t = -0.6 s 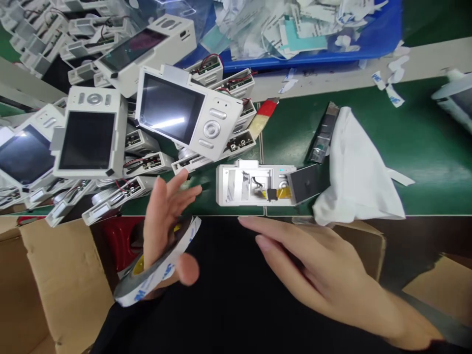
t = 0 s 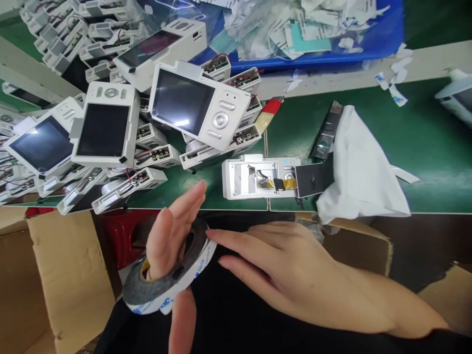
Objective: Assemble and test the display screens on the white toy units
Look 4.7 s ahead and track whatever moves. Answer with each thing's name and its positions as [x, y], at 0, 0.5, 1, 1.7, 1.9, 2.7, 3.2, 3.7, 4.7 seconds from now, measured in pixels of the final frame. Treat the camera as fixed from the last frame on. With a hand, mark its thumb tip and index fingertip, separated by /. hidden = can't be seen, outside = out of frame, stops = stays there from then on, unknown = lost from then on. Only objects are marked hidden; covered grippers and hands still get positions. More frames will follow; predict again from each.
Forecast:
roll of double-sided tape: [170, 269] [172, 280] [160, 280] [188, 293] [168, 271] [199, 250] [198, 246] stops
short strip of tape: hidden hidden hidden hidden hidden [261, 175] [251, 176] stops
right hand: [226, 249]/[209, 235] [237, 247]/[225, 239] [264, 237]/[251, 223] [301, 241]/[293, 251] [366, 204]/[353, 210] [284, 207]/[253, 169] [272, 203]/[243, 173] [276, 197]/[248, 172] [274, 195]/[247, 174]

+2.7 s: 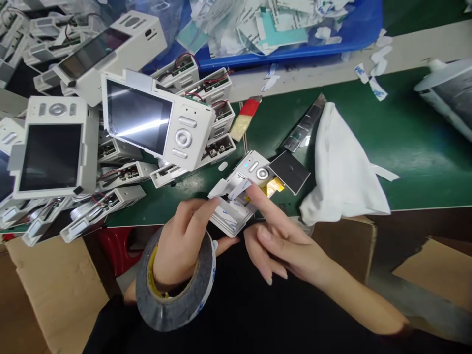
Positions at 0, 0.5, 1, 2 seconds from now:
right hand: [259, 229]/[231, 180] [247, 223]/[222, 184] [252, 215]/[226, 184] [251, 212]/[226, 185]

